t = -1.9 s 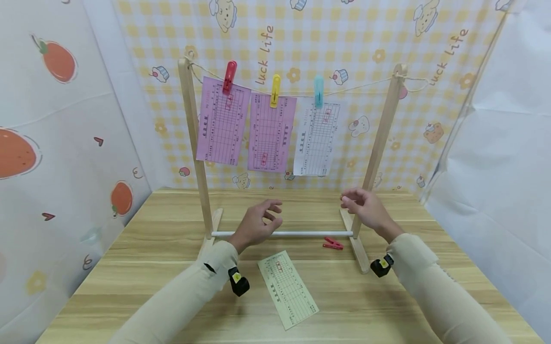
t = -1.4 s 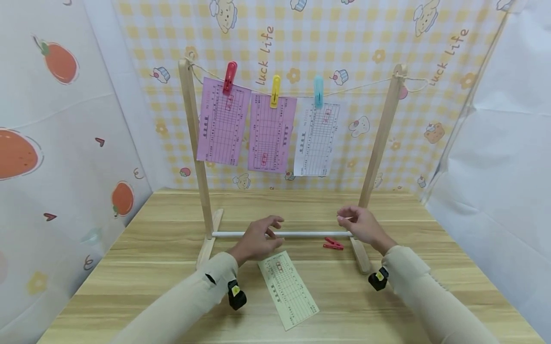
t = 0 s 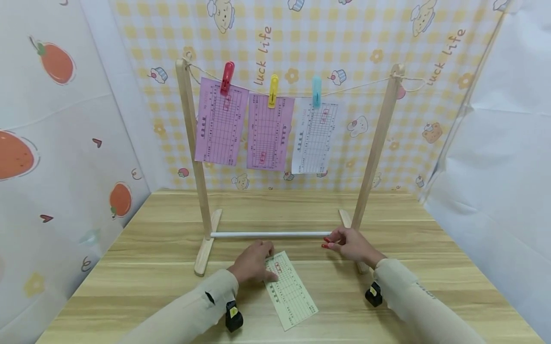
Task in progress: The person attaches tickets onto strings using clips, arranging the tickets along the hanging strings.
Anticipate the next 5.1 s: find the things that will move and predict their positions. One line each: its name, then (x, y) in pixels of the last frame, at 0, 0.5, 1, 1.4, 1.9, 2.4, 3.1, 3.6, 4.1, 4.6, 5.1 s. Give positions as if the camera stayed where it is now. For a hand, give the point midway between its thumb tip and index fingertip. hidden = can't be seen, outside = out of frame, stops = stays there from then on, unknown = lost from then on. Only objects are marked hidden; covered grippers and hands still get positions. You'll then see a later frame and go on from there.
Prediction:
pale yellow paper ticket: (288, 290) (285, 287) (282, 289) (284, 285) (289, 270) (293, 262) (293, 243) (297, 234) (301, 224) (307, 214) (314, 207)
red plastic clothespin: (329, 244) (329, 244) (329, 247) (328, 249) (329, 249) (331, 246) (333, 241) (335, 236) (339, 231) (342, 223) (348, 216)
left hand: (273, 271) (273, 275) (272, 271) (273, 263) (278, 252) (279, 245) (285, 230) (288, 222) (293, 216) (297, 209) (304, 203)
right hand: (328, 245) (326, 247) (326, 251) (327, 254) (328, 253) (329, 252) (331, 247) (333, 242) (336, 237) (339, 230) (344, 220)

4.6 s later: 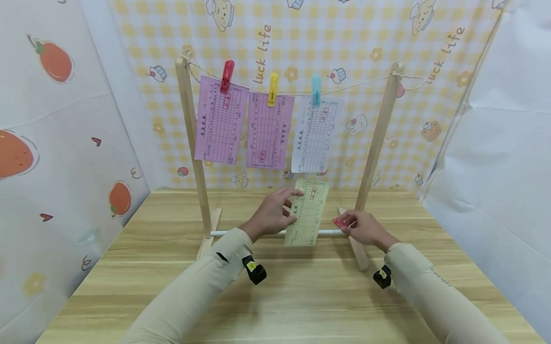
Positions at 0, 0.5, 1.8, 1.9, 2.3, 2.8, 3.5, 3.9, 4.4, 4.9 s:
pale yellow paper ticket: (307, 212) (313, 205) (327, 187) (328, 185) (333, 178) (337, 167) (345, 154) (346, 153) (353, 149) (360, 142)
red plastic clothespin: (342, 222) (347, 214) (353, 200) (353, 198) (356, 191) (359, 181) (368, 164) (375, 151) (373, 136) (373, 119)
left hand: (297, 207) (304, 201) (317, 182) (318, 181) (323, 174) (327, 164) (336, 150) (337, 147) (343, 142) (350, 136)
right hand: (338, 228) (344, 219) (348, 203) (349, 201) (352, 192) (354, 178) (363, 159) (372, 142) (371, 125) (372, 105)

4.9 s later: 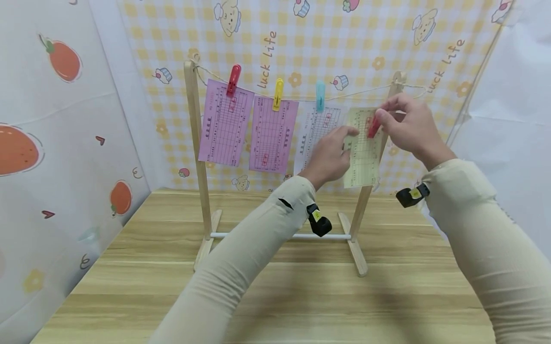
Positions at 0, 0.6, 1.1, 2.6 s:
pale yellow paper ticket: (362, 147) (369, 142) (368, 138) (368, 136)
red plastic clothespin: (375, 125) (381, 89) (380, 78) (376, 90)
right hand: (375, 112) (391, 81) (390, 64) (379, 75)

